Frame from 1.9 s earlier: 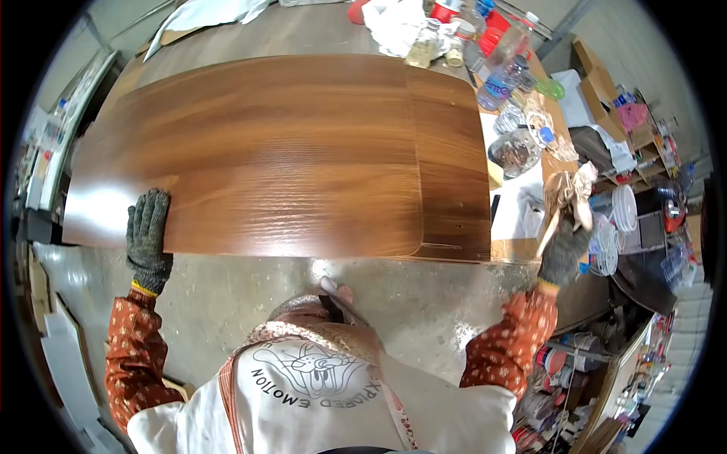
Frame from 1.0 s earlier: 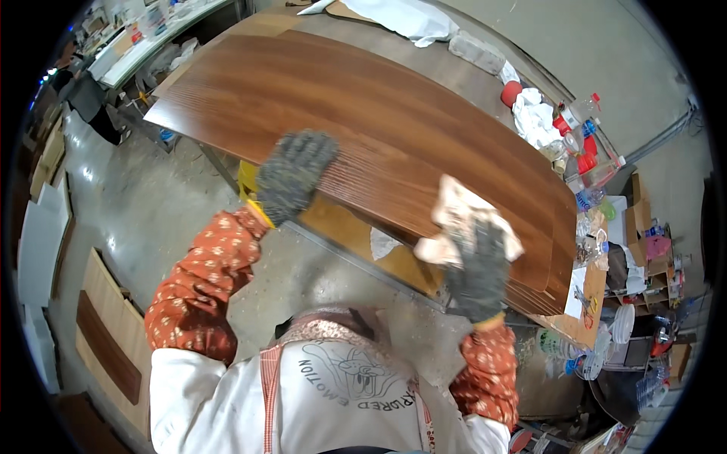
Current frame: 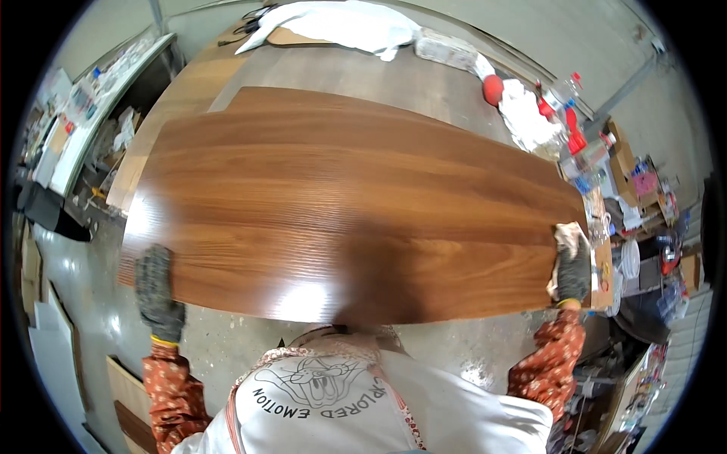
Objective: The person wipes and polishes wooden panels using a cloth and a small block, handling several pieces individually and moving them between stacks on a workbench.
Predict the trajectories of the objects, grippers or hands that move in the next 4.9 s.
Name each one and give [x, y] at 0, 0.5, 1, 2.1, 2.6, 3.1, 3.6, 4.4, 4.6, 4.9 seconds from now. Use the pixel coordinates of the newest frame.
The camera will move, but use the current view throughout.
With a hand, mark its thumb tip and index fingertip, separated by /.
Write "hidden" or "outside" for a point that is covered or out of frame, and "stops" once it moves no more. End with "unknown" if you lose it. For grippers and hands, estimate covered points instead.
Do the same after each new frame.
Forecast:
brown wood-grain panel: [346, 216] [255, 219] [204, 203] [187, 222] [202, 212] [200, 204] [190, 194] [257, 182] [254, 215] [235, 222]
stained white cloth: [568, 250] [455, 132] [201, 107] [148, 160] [102, 229] [123, 253] [186, 75] [162, 163] [302, 184] [243, 255]
left hand: [164, 282]/[164, 251] [152, 274]/[137, 248] [159, 260]/[145, 232] [180, 251]/[184, 235] [203, 243]/[196, 223] [195, 241]/[190, 222] [164, 246]/[162, 228] [176, 238]/[183, 227] [182, 247]/[186, 235] [183, 239]/[192, 222]
right hand: [566, 239]/[570, 229] [453, 134]/[459, 117] [196, 114]/[203, 100] [157, 172]/[147, 157] [94, 221]/[98, 212] [138, 259]/[123, 257] [189, 86]/[187, 69] [177, 186]/[169, 154] [291, 216]/[314, 186] [225, 283]/[240, 261]

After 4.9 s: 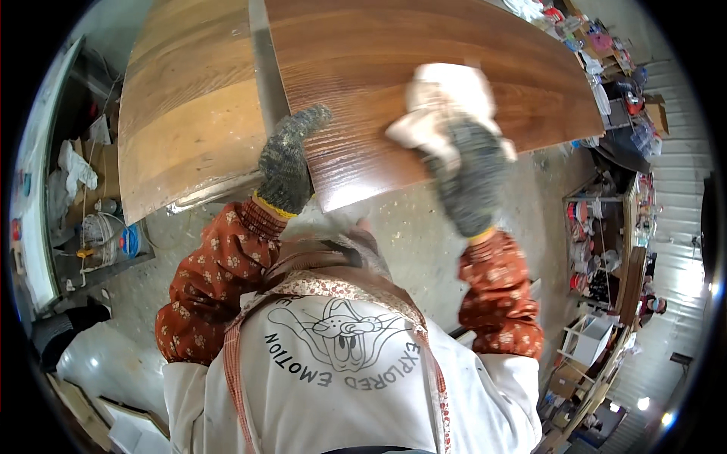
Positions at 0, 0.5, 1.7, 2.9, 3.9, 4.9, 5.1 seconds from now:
brown wood-grain panel: [426, 85] [432, 86] [427, 99] [436, 92] [433, 87] [460, 75] [437, 79]
stained white cloth: [449, 111] [487, 154] [566, 127] [597, 131] [611, 121] [603, 115] [603, 115]
small yellow sanding block: hidden hidden hidden hidden hidden [576, 72] [590, 87]
left hand: [327, 142]/[330, 118] [321, 135]/[330, 110] [258, 124]/[267, 114] [321, 27]/[316, 7] [310, 20]/[290, 10] [432, 129]/[416, 98] [375, 162]/[364, 127]
right hand: [425, 151]/[442, 120] [450, 180]/[467, 141] [522, 140]/[543, 118] [551, 137]/[559, 119] [583, 132]/[592, 128] [571, 73]/[575, 63] [598, 97]/[596, 79]

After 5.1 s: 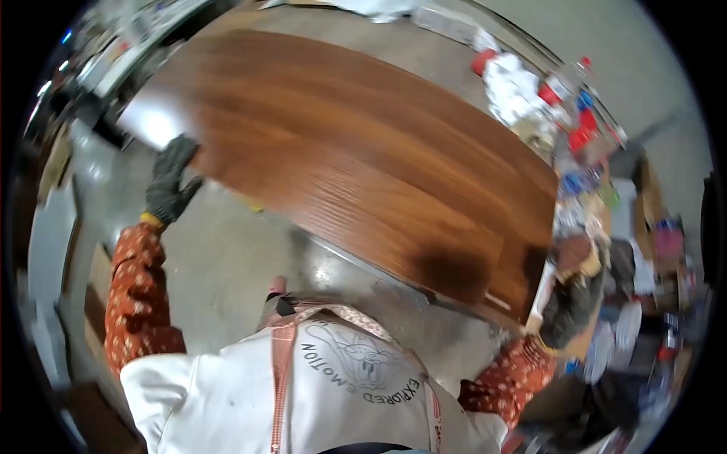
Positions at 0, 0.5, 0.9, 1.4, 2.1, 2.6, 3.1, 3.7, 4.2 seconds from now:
brown wood-grain panel: [335, 159] [349, 176] [292, 162] [298, 167] [309, 181] [324, 186] [363, 205] [405, 193] [399, 177]
small yellow sanding block: [577, 255] [499, 289] [418, 291] [418, 304] [293, 222] [311, 228] [433, 285] [562, 335] [570, 267]
left hand: [195, 177]/[192, 144] [194, 165]/[209, 131] [200, 171]/[211, 140] [198, 174]/[208, 140] [199, 173]/[205, 145] [196, 175]/[204, 146] [184, 164]/[190, 138] [163, 151]/[170, 127] [154, 153]/[163, 124]
right hand: [581, 276]/[598, 247] [511, 318]/[521, 267] [397, 295]/[432, 275] [406, 309]/[432, 289] [294, 248]/[293, 215] [311, 244]/[316, 221] [428, 301]/[442, 275] [556, 339]/[581, 335] [584, 278]/[590, 281]

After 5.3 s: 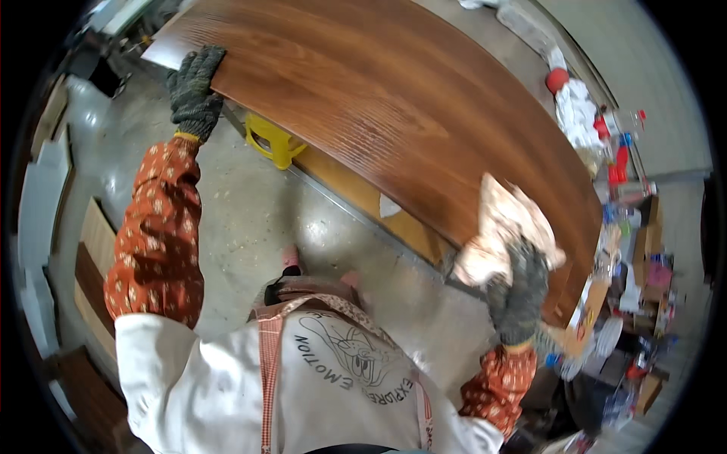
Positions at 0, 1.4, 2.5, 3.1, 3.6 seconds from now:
brown wood-grain panel: [381, 102] [378, 92] [342, 60] [406, 125] [432, 149]
stained white cloth: [505, 233] [415, 164] [278, 83] [480, 245] [605, 304]
left hand: [213, 83]/[219, 51] [223, 88]/[229, 56] [201, 149]/[186, 130] [200, 88]/[206, 66] [177, 104]/[204, 95]
right hand: [493, 276]/[511, 244] [404, 210]/[401, 182] [292, 137]/[271, 105] [472, 288]/[476, 269] [588, 314]/[607, 315]

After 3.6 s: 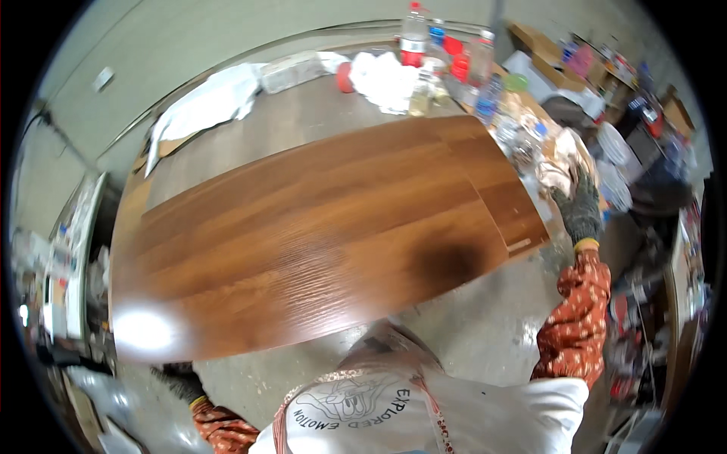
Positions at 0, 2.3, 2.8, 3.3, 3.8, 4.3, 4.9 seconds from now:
brown wood-grain panel: [307, 250] [130, 368] outside outside outside outside outside
left hand: [151, 363]/[162, 345] [188, 439]/[186, 423] outside outside outside outside outside
right hand: [562, 192]/[578, 168] [58, 236]/[64, 224] [138, 431]/[134, 413] outside outside outside outside

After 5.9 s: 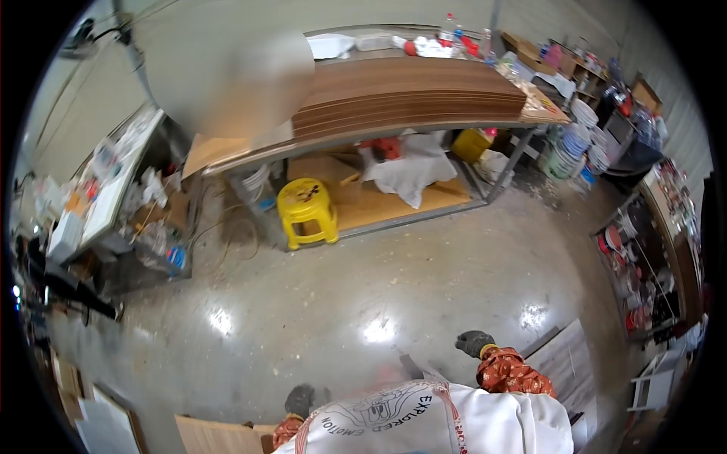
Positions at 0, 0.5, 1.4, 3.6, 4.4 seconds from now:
stained white cloth: [534, 102] [534, 102] [523, 106] [330, 57] [315, 53]
brown wood-grain panel: [403, 77] [403, 77] [444, 95] [383, 105] [398, 107]
left hand: [311, 393]/[309, 390] [298, 188]/[301, 188] [392, 85]/[388, 82] [356, 61]/[355, 63] [313, 56]/[306, 56]
right hand: [454, 344]/[459, 339] [468, 273]/[473, 271] [521, 98]/[527, 101] [443, 69]/[442, 63] [444, 64]/[444, 58]

